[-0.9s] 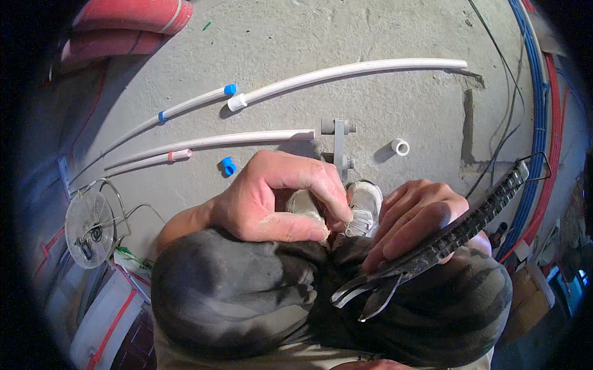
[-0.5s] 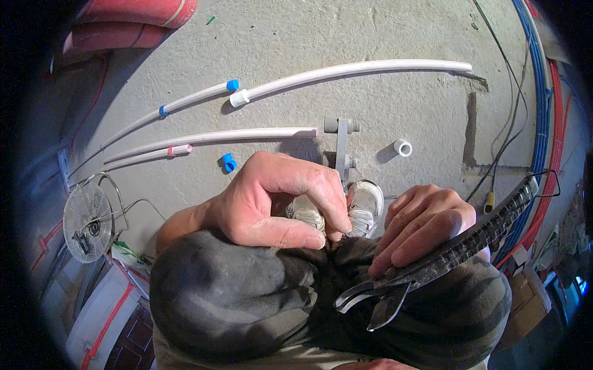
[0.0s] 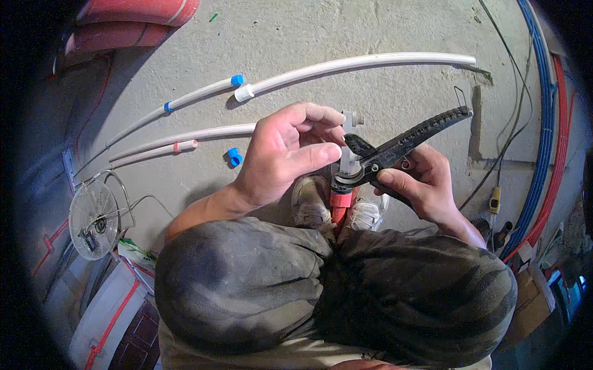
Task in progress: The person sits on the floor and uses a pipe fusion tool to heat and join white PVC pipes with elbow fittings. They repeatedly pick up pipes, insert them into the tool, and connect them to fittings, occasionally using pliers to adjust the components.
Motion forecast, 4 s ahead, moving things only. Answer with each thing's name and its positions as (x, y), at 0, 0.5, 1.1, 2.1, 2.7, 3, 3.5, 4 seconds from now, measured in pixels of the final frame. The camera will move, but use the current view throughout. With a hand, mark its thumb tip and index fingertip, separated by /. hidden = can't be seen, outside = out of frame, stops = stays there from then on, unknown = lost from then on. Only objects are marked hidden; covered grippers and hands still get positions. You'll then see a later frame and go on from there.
black pipe cutter: (394, 151) (388, 158) (390, 162) (455, 281) hidden hidden hidden hidden
white pipe fitting: (407, 140) (407, 140) (407, 140) (407, 140) (407, 140) (407, 140) (412, 152) (422, 174)
left hand: (334, 148)/(343, 120) (344, 162)/(344, 130) (320, 155)/(323, 132) (248, 200)/(249, 192) (268, 218)/(272, 201) (257, 209)/(263, 199) (278, 210)/(285, 194) (271, 128)/(275, 115)
right hand: (380, 175)/(380, 158) (370, 185)/(374, 171) (377, 182)/(380, 171) (460, 280)/(456, 278) (466, 234)/(469, 234) (405, 155)/(403, 132) (415, 140)/(411, 144) (420, 147)/(416, 163)

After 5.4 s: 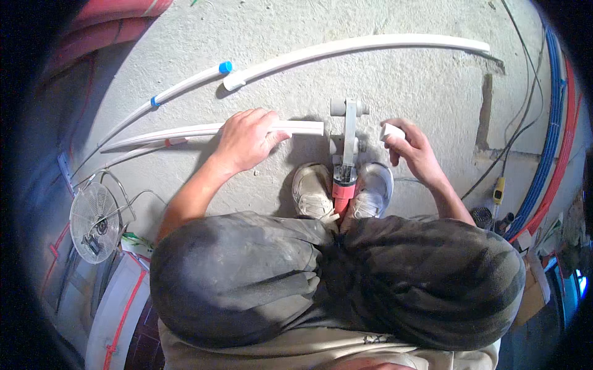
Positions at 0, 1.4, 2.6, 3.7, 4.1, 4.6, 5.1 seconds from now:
long plain white pipe: (215, 129) (226, 148) (230, 152) (223, 158) (222, 146) (222, 143) (223, 151)
white pipe fitting: (392, 133) (372, 154) (370, 154) (371, 164) (372, 157) (373, 154) (369, 159)
left hand: (288, 139)/(271, 127) (303, 157)/(288, 148) (309, 159)/(295, 151) (314, 164)/(296, 157) (313, 161)/(294, 152) (316, 159)/(297, 150) (314, 163)/(295, 156)
right hand: (388, 139)/(382, 130) (369, 166)/(364, 153) (361, 169)/(355, 157) (361, 179)/(353, 160) (363, 171)/(359, 157) (367, 172)/(362, 158) (364, 173)/(361, 162)

